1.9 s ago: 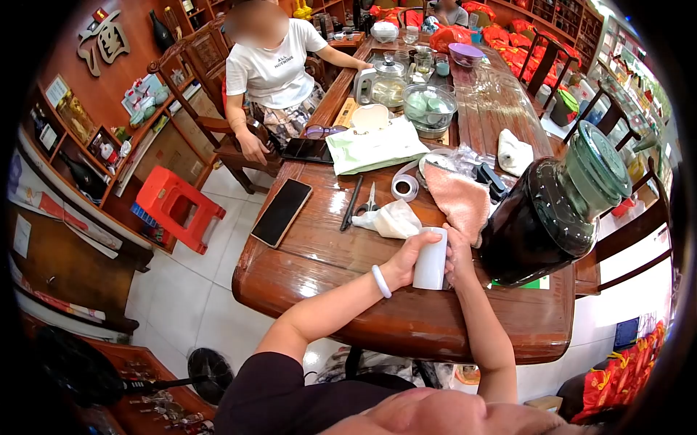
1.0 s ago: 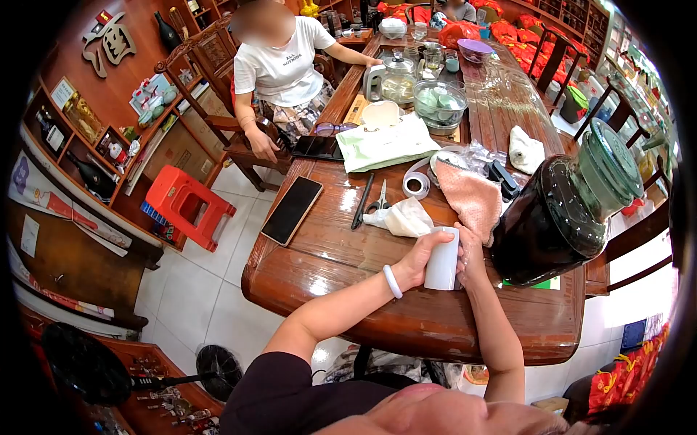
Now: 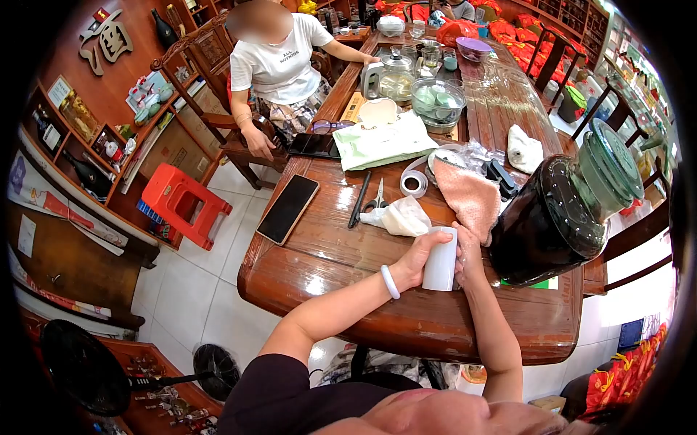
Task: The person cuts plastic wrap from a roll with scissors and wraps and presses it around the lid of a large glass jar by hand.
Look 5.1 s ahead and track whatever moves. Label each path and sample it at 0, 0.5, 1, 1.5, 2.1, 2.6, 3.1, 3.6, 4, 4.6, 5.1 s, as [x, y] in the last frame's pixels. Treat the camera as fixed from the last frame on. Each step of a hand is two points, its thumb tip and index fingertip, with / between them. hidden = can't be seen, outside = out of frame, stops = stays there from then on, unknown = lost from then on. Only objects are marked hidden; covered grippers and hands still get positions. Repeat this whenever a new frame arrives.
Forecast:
right hand: [457, 223]/[453, 238] [457, 222]/[454, 238] [457, 223]/[453, 237] [457, 223]/[452, 238] [457, 223]/[453, 238] [457, 223]/[453, 237] [457, 222]/[454, 238] [457, 222]/[454, 238] [456, 223]/[455, 238] [457, 223]/[456, 238] [489, 221]/[483, 238]

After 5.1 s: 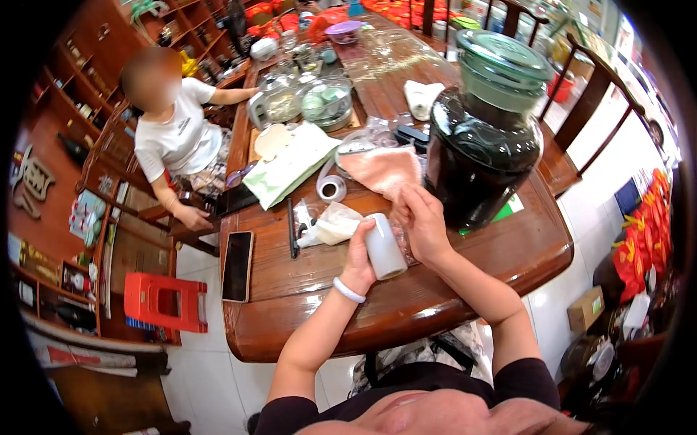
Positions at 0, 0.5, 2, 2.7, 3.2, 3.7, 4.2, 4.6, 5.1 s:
right hand: [403, 191]/[405, 209] [541, 392]/[478, 431] [527, 322]/[387, 354] [550, 268]/[392, 329] [554, 284]/[356, 376] [432, 300]/[289, 309] [355, 427]/[297, 415] [314, 425]/[295, 418] [321, 399]/[330, 399]

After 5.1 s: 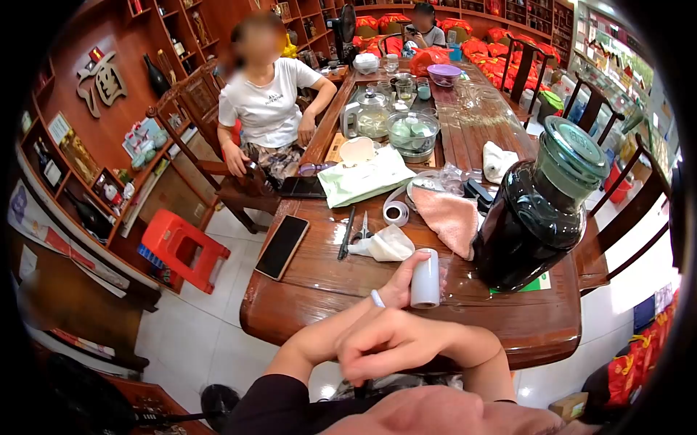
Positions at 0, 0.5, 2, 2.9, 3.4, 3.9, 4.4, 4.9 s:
right hand: [350, 373]/[352, 378] [475, 414]/[438, 392] [465, 416]/[441, 388] [464, 416]/[435, 391] stops

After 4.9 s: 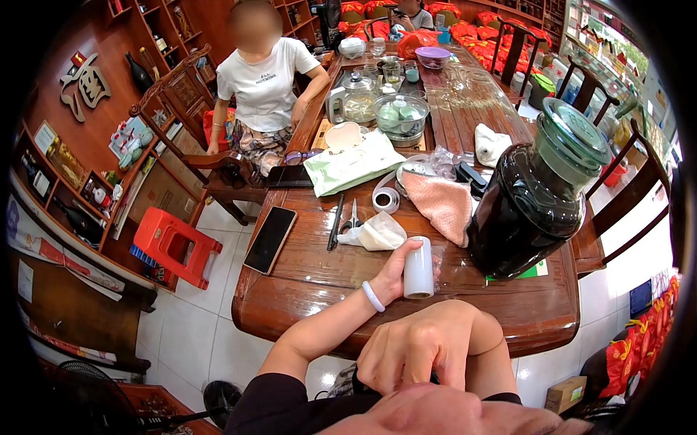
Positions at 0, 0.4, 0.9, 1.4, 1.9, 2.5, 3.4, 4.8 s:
left hand: [418, 240]/[433, 250] [417, 239]/[434, 252] [420, 239]/[434, 252] [433, 257]/[432, 244] [433, 261]/[441, 257] [432, 258]/[443, 257] [439, 278]/[447, 269] [423, 245]/[435, 247]
right hand: [466, 421]/[429, 397] [473, 410]/[425, 397] [450, 257]/[445, 256] [454, 255]/[446, 258] [460, 256]/[454, 257] [477, 255]/[470, 255] [454, 271]/[451, 274] [452, 260]/[443, 265]

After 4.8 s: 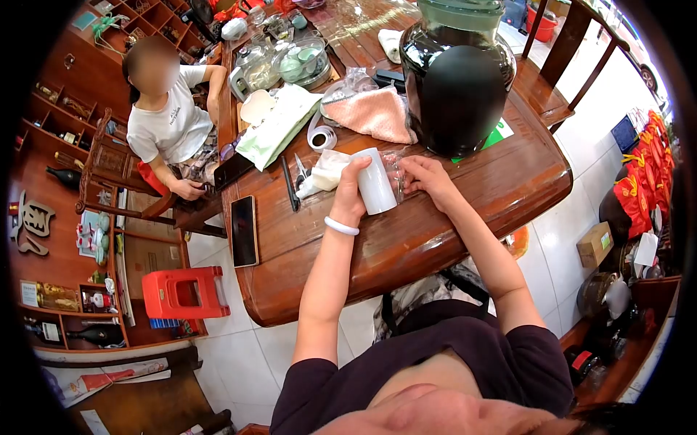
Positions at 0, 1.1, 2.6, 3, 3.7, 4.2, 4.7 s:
roll of plastic wrap: [375, 182] [383, 187] [365, 198] [368, 204] stops
black-handled scissors: [303, 172] [303, 172] [412, 175] [405, 178] [416, 180] [404, 176] [389, 173]
left hand: [368, 158]/[383, 155] [377, 160]/[385, 154] [360, 170]/[362, 166] [360, 163]/[360, 162] [366, 162]/[367, 162] [362, 158]/[366, 162] [358, 155]/[366, 158]
right hand: [405, 159]/[400, 168] [348, 144]/[350, 139] [405, 192]/[423, 186] [400, 200]/[419, 189] [411, 204]/[430, 189] [407, 205]/[426, 181] [392, 202]/[416, 180]

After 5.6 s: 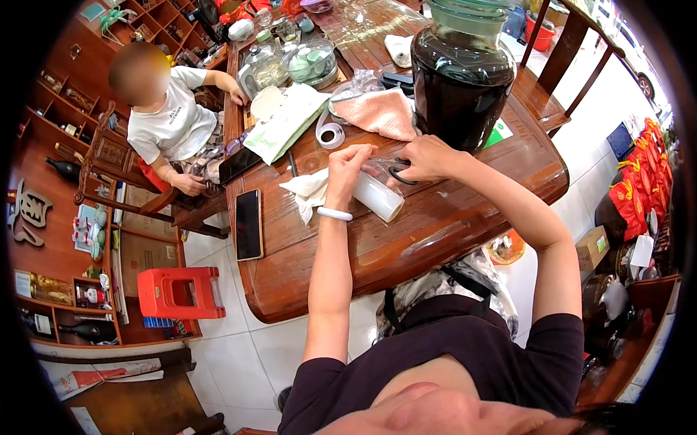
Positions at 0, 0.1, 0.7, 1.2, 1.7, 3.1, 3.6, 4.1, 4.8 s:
black-handled scissors: [391, 164] [390, 164] [387, 164] [384, 164] [385, 164] [392, 156] [391, 157] [403, 148] [378, 167]
left hand: [369, 147]/[375, 149] [369, 147]/[375, 149] [370, 147]/[376, 150] [370, 146]/[376, 148] [369, 144]/[375, 146] [361, 142]/[366, 146] [360, 144]/[364, 149] [361, 145]/[364, 149] [352, 143]/[360, 144]
right hand: [392, 187]/[418, 166] [392, 187]/[418, 165] [390, 191]/[417, 165] [387, 189]/[413, 162] [384, 192]/[413, 161] [397, 177]/[413, 151] [400, 178]/[416, 156] [408, 141]/[409, 166] [372, 151]/[373, 146]

